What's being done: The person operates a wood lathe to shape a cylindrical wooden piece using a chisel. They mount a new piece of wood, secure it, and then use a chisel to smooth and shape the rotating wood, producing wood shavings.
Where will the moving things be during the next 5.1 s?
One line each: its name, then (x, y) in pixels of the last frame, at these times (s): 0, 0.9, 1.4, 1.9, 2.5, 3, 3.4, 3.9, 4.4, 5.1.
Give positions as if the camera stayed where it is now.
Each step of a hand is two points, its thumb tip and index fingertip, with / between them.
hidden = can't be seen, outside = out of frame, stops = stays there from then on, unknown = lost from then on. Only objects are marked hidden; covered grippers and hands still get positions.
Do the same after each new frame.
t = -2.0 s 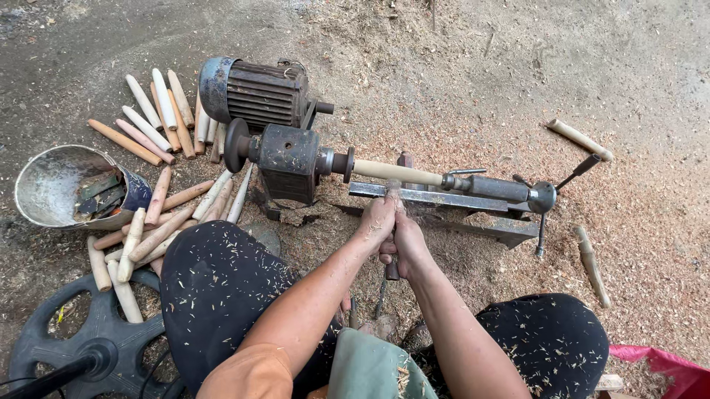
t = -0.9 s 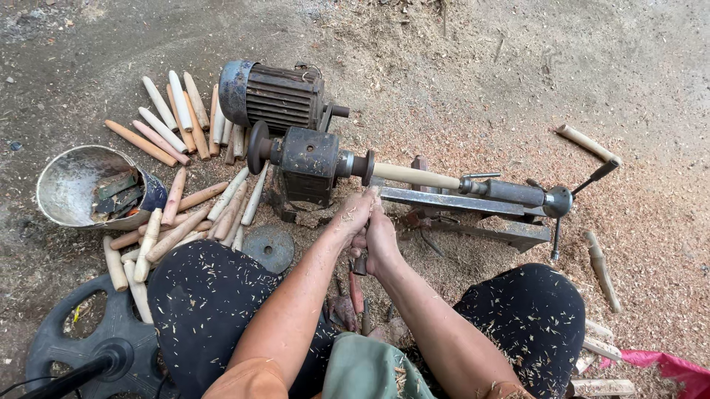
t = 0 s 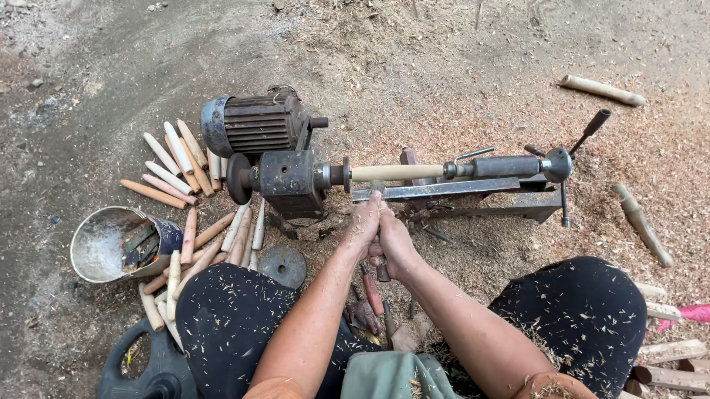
flat metal chisel: (379, 232) (426, 228) (454, 224) (469, 227) (449, 228) (435, 230) (417, 230) (394, 232) (372, 230) (366, 230)
left hand: (376, 192)/(388, 214) (419, 190)/(430, 212) (441, 187)/(453, 207) (452, 190)/(463, 211) (438, 188)/(447, 210) (428, 189)/(437, 211) (410, 191)/(419, 214) (388, 193)/(398, 214) (367, 190)/(376, 210) (367, 189)/(379, 212)
right hand: (382, 202)/(367, 219) (431, 206)/(416, 214) (458, 200)/(448, 215) (469, 196)/(462, 216) (446, 197)/(444, 222) (435, 202)/(430, 224) (416, 202)/(410, 226) (395, 206)/(388, 226) (372, 202)/(365, 223) (373, 201)/(361, 217)

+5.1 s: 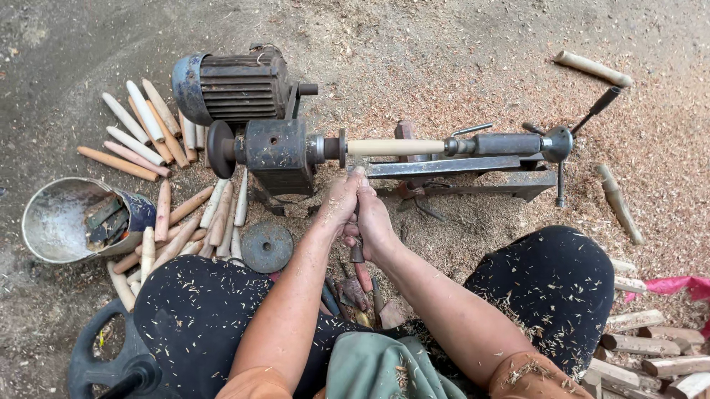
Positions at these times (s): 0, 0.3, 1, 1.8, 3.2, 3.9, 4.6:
flat metal chisel: (356, 212) (378, 213) (420, 208) (396, 203) (385, 205) (372, 206) (367, 206)
left hand: (357, 167)/(369, 192) (374, 171)/(386, 196) (412, 176)/(426, 193) (393, 168)/(405, 186) (380, 167)/(394, 183) (368, 169)/(382, 189) (364, 168)/(378, 191)
right hand: (364, 180)/(351, 198) (383, 184)/(370, 199) (415, 203)/(418, 195) (392, 193)/(393, 201) (389, 178)/(379, 203) (376, 179)/(365, 204) (372, 184)/(363, 200)

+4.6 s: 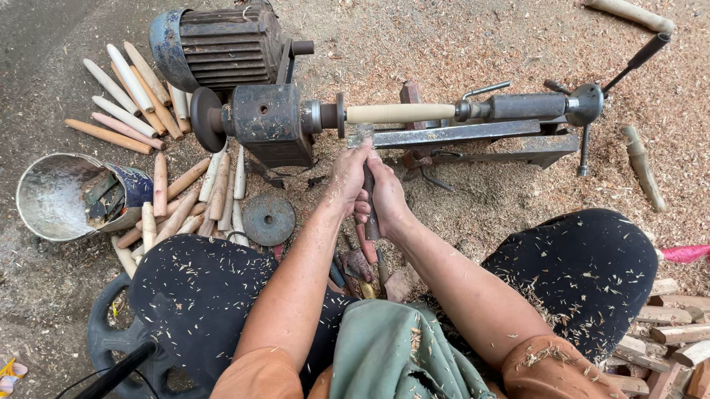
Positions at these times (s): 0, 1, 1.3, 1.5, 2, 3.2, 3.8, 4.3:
flat metal chisel: (368, 181) (405, 179) (416, 176) (423, 179) (445, 177) (435, 181) (401, 183) (382, 186)
left hand: (365, 138)/(381, 164) (402, 138)/(400, 154) (412, 136)/(411, 149) (418, 135)/(417, 156) (436, 137)/(443, 158) (427, 139)/(438, 163) (394, 140)/(406, 166) (375, 148)/(382, 173)
right hand: (374, 156)/(364, 175) (412, 153)/(398, 169) (423, 150)/(409, 168) (430, 153)/(418, 170) (450, 149)/(447, 181) (436, 153)/(426, 180) (404, 157)/(393, 182) (386, 167)/(369, 187)

